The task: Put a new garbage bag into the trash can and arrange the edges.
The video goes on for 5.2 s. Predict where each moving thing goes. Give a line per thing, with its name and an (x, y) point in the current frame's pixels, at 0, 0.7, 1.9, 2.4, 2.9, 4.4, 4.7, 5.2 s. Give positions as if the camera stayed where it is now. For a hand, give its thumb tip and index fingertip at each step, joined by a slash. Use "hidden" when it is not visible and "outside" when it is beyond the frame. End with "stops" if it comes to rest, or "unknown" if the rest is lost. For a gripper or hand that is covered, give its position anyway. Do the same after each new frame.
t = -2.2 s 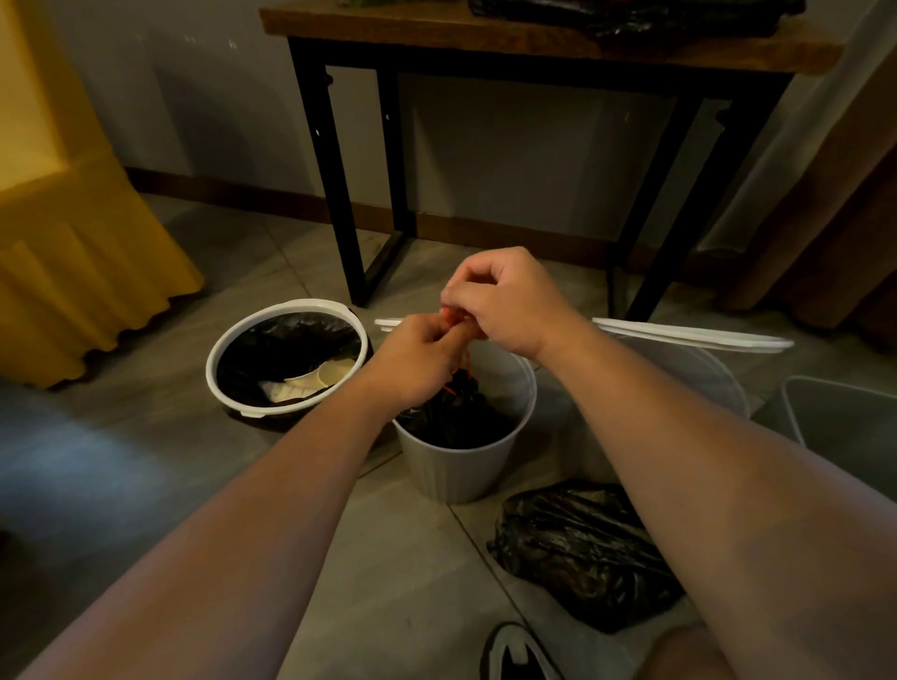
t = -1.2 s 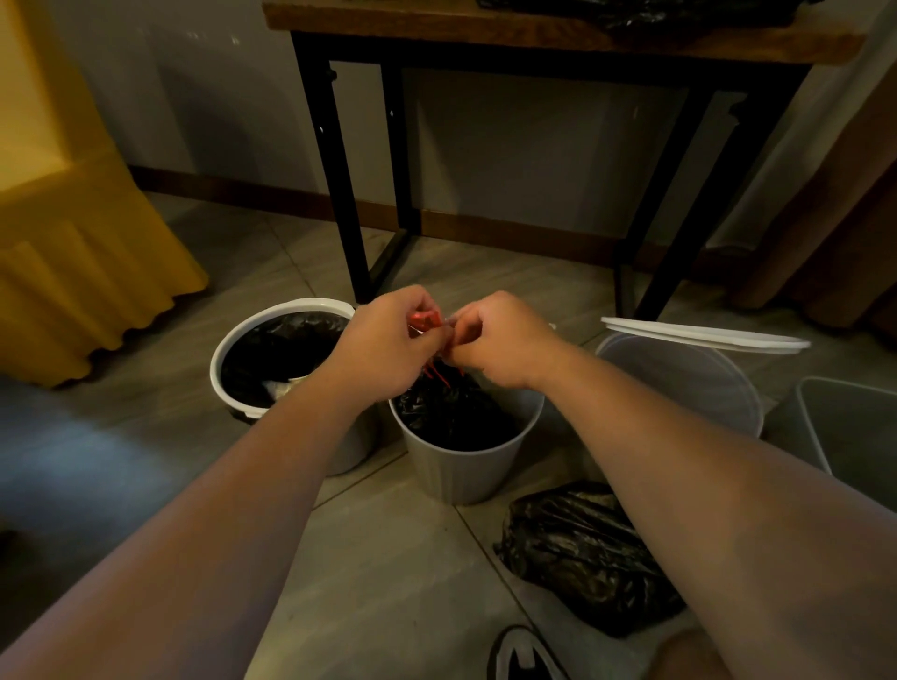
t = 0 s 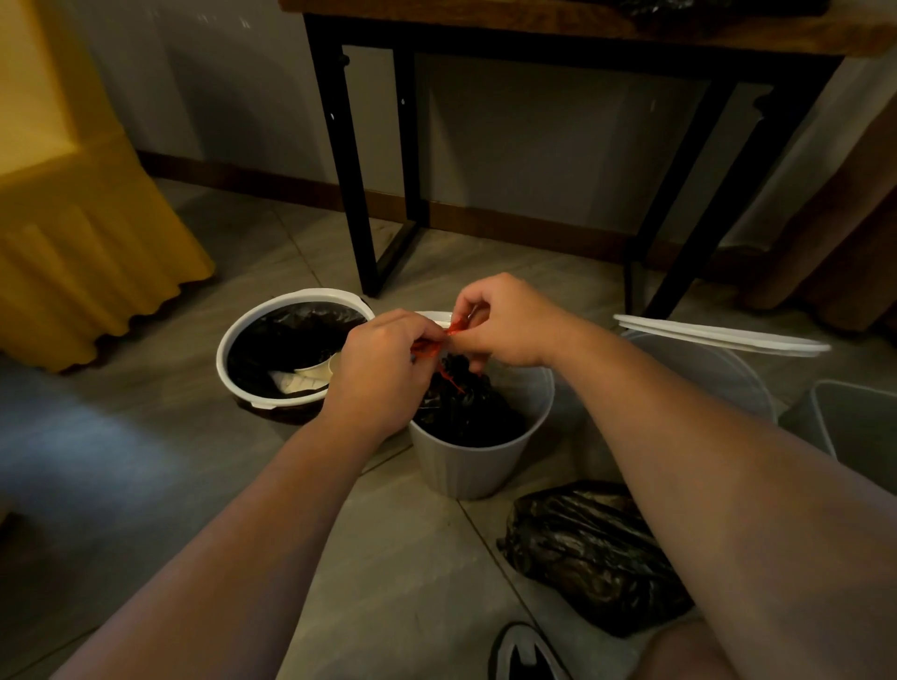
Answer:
black garbage bag with red drawstring: (465, 412) (466, 409) (464, 412) (460, 410) (464, 397) hidden (383, 581) (416, 563)
left hand: (435, 346)/(445, 332) (427, 387)/(422, 396) (411, 310)/(438, 327) (388, 272)/(426, 303) (408, 196)/(455, 238) unknown
right hand: (450, 342)/(454, 331) (486, 288)/(498, 301) (417, 310)/(432, 319) (518, 392)/(511, 392) (520, 421)/(530, 380) unknown

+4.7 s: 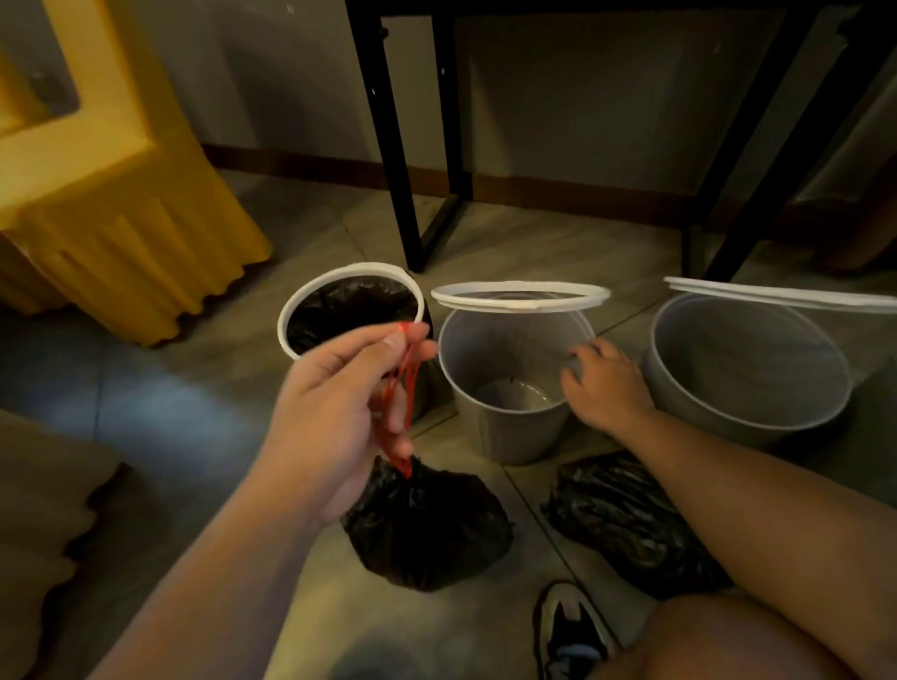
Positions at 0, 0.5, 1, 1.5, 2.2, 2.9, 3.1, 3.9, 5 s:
black garbage bag with red drawstring: (429, 524) (459, 511) (465, 557) (442, 516) stops
black garbage bag with red drawstring: (348, 311) (348, 311) (348, 311) (348, 311) (348, 311) (348, 311) (348, 311) (348, 311) (353, 334)
gray trash can with hinged white ring: (350, 322) (350, 322) (350, 322) (350, 322) (355, 281) (234, 353) (234, 361) (317, 346) (340, 365)
left hand: (396, 344)/(423, 337) (472, 332)/(496, 337) (487, 495)/(478, 503) (453, 418)/(443, 424) (291, 397)/(300, 404) (299, 376)/(308, 377) (293, 372)/(299, 382) (314, 372)/(303, 368) (277, 355)/(287, 360)
right hand: (565, 371)/(573, 351) (564, 366)/(572, 351) (568, 373)/(572, 354) (503, 391)/(512, 395) (323, 359)/(332, 350) (311, 338)/(300, 328) (302, 296)/(287, 284) (369, 225)/(369, 216) (391, 276)/(393, 266)

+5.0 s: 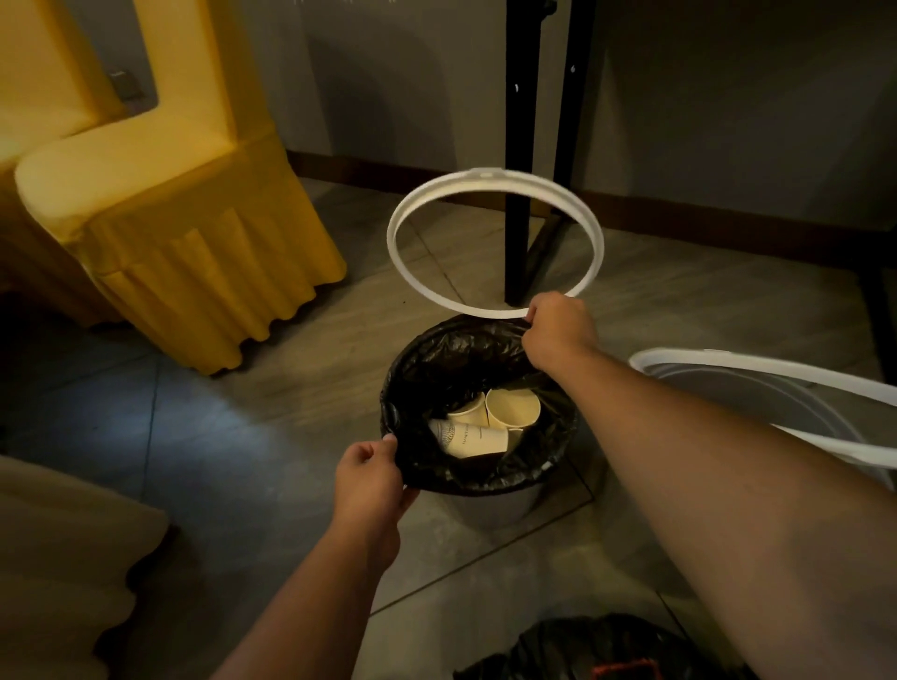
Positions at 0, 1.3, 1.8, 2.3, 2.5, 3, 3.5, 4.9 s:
black garbage bag with red drawstring: (479, 407) (484, 404) (481, 413) (479, 408) (475, 407) (469, 400) (457, 392) (484, 409)
left hand: (388, 439)/(400, 446) (393, 448)/(400, 433) (387, 460)/(385, 452) (381, 480)/(378, 455) (392, 477)/(383, 452) (373, 489)/(378, 464) (354, 452)/(360, 443) (367, 255)/(409, 282)
right hand: (533, 329)/(534, 316) (468, 295)/(489, 321) (496, 296)/(514, 312) (541, 322)/(539, 333) (536, 343)/(530, 334) (542, 352)/(527, 335) (508, 293)/(511, 299) (447, 282)/(445, 292)

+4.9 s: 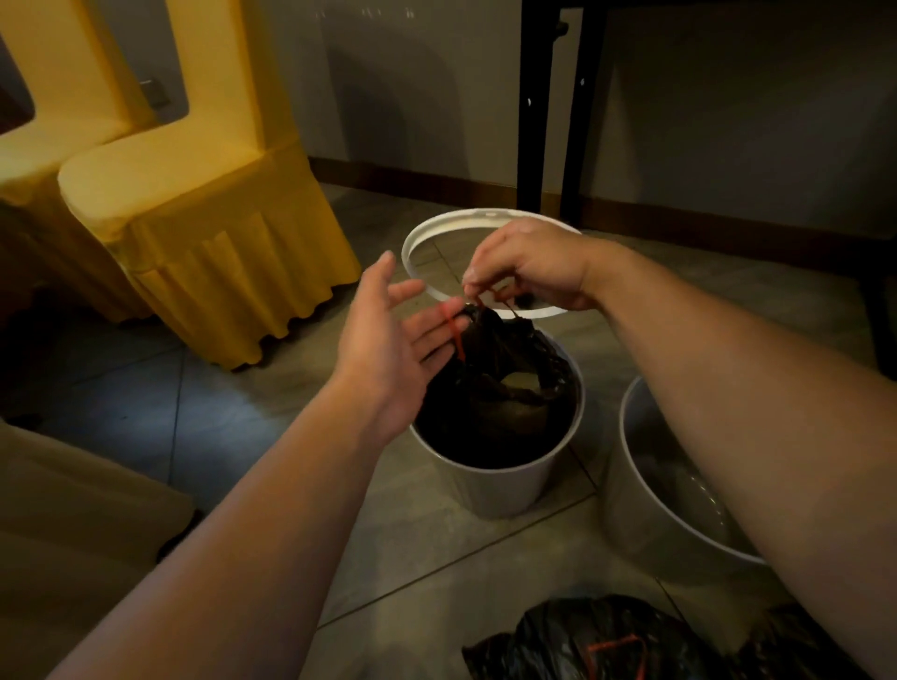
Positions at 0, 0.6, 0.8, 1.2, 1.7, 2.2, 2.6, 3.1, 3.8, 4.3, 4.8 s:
black garbage bag with red drawstring: (498, 398) (498, 400) (499, 400) (503, 399) (496, 397) (495, 402) (493, 403) (487, 417) (491, 415) (491, 418) (486, 420)
left hand: (399, 256)/(433, 281) (390, 269)/(430, 295) (404, 278)/(440, 306) (415, 259)/(447, 285) (382, 249)/(437, 274) (366, 193)/(428, 239) (379, 217)/(431, 260) (361, 228)/(386, 259) (402, 318)/(389, 301) (389, 374)/(368, 358) (357, 374)/(371, 366)
right hand: (467, 282)/(464, 291) (462, 323)/(450, 302) (471, 305)/(458, 301) (463, 293)/(463, 287) (476, 301)/(463, 270) (451, 379)/(444, 353) (436, 381)/(426, 345) (439, 385)/(439, 371) (431, 373)/(431, 351) (468, 327)/(469, 335) (475, 310)/(486, 314)

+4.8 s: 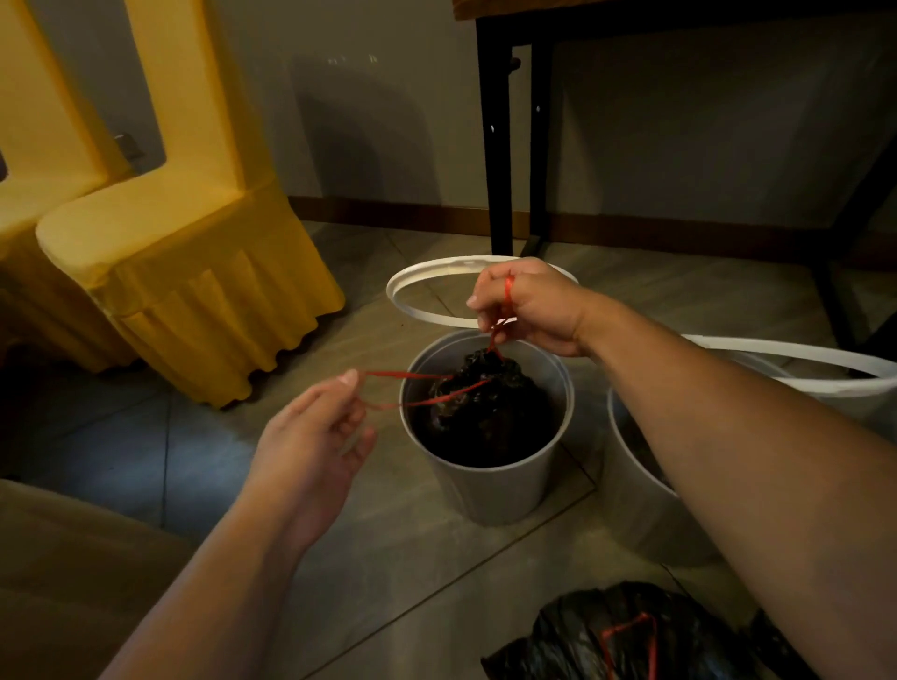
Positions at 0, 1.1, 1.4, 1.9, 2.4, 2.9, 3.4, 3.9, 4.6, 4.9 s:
left hand: (362, 378)/(373, 372) (462, 335)/(486, 357) (440, 341)/(461, 355) (431, 326)/(459, 344) (431, 338)/(457, 356) (422, 343)/(453, 362) (419, 369)/(444, 388) (397, 429)/(417, 459) (367, 434)/(388, 465) (373, 424)/(386, 441)
right hand: (465, 313)/(476, 314) (489, 329)/(454, 323) (459, 350)/(459, 345) (450, 389)/(448, 382) (451, 358)/(439, 352) (461, 353)/(453, 342) (482, 311)/(481, 300) (531, 299)/(524, 295) (499, 319)/(497, 324) (489, 406)/(486, 384)

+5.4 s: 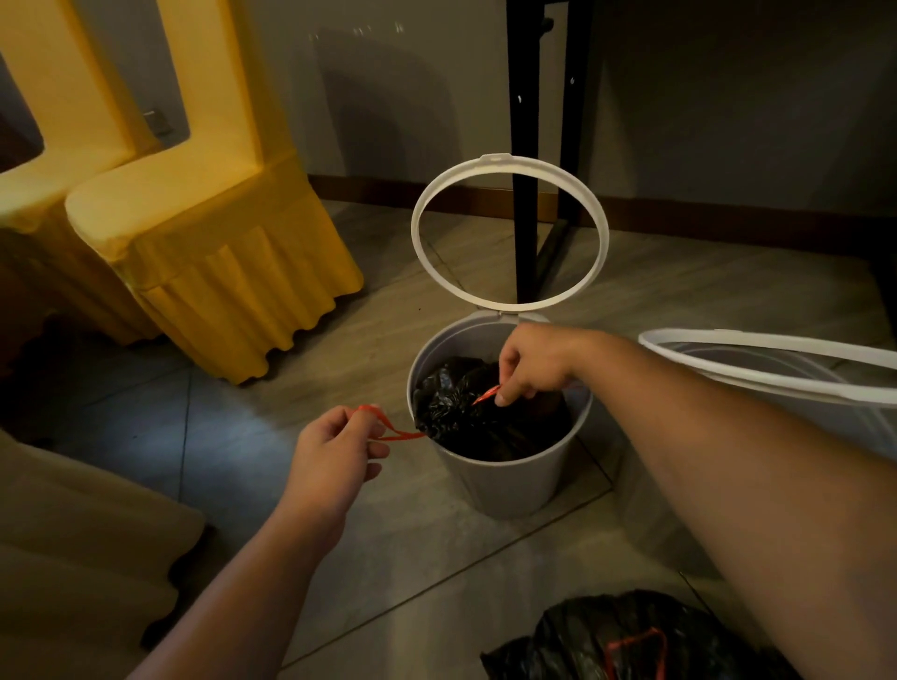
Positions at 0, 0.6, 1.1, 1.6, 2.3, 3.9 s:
black garbage bag with red drawstring: (489, 412) (498, 407) (494, 406) (499, 407) (505, 405) outside
left hand: (372, 411)/(387, 416) (369, 360)/(383, 366) (383, 359)/(377, 367) (481, 294)/(485, 287) (460, 247)/(463, 280) outside
right hand: (500, 403)/(505, 395) (493, 293)/(502, 304) (530, 249)/(536, 263) (469, 272)/(468, 282) (542, 345)/(527, 343) (525, 319)/(506, 311)

